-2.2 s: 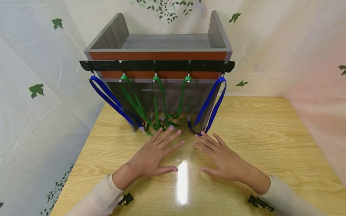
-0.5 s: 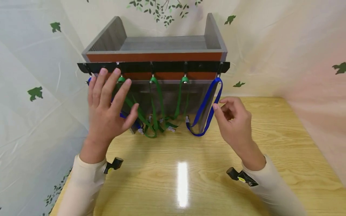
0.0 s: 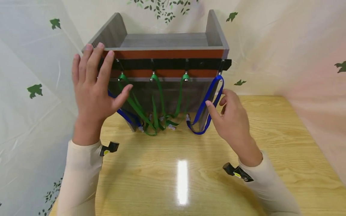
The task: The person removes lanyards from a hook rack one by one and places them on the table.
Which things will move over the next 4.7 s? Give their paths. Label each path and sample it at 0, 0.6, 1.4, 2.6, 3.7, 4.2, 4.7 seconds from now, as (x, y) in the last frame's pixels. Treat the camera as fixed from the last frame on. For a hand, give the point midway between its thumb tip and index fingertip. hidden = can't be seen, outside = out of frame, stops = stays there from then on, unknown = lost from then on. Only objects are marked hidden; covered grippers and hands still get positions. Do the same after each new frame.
blue lanyard: (210, 103) (208, 101) (211, 104) (231, 102) (247, 108) (256, 96) (263, 93)
left hand: (122, 69) (116, 63) stops
right hand: (215, 98) (205, 112) (206, 110) (227, 110) (249, 101) (265, 91) (273, 83)

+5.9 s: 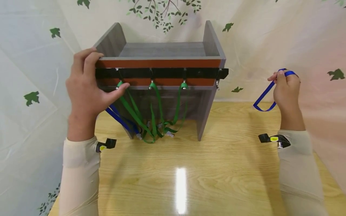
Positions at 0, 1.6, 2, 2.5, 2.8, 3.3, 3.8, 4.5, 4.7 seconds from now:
blue lanyard: (272, 87) hidden (266, 115) (263, 113) (263, 112) (270, 112) stops

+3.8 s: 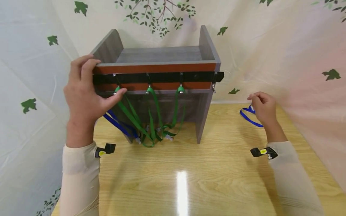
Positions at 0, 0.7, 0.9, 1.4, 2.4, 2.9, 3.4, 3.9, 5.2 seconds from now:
green lanyard: (176, 110) (176, 110) (176, 110) (176, 110) (176, 110) (176, 110) (176, 112) (178, 113) (194, 117)
right hand: (250, 97) (236, 104) (231, 107) (216, 114) (196, 108) (185, 111) (179, 117) (177, 122) (195, 121)

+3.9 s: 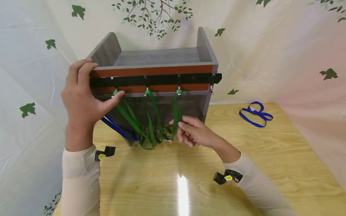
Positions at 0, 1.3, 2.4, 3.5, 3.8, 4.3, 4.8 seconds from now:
green lanyard: (176, 115) (192, 119) (219, 120) (238, 118) (231, 121) (233, 118) (238, 119)
right hand: (176, 124) (193, 123) (229, 115) (240, 107) (237, 113) (238, 108) (241, 105)

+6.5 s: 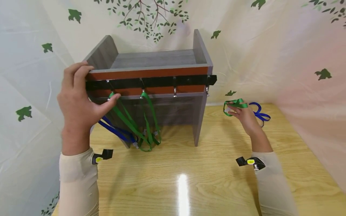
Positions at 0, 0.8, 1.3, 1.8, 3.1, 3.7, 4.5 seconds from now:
green lanyard: (235, 106) (228, 113) (223, 115) (223, 116) (221, 117) stops
right hand: (233, 102) (229, 111) (226, 115) (230, 114) (225, 115) (224, 117) (226, 122)

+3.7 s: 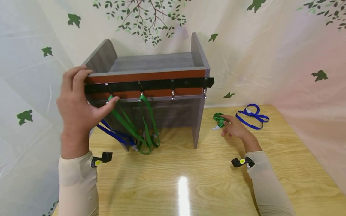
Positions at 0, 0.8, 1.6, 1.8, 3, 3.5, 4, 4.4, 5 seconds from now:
right hand: (223, 119) (224, 123) (227, 123) (226, 123) (214, 122) (209, 128) (203, 133) (195, 137) (184, 137)

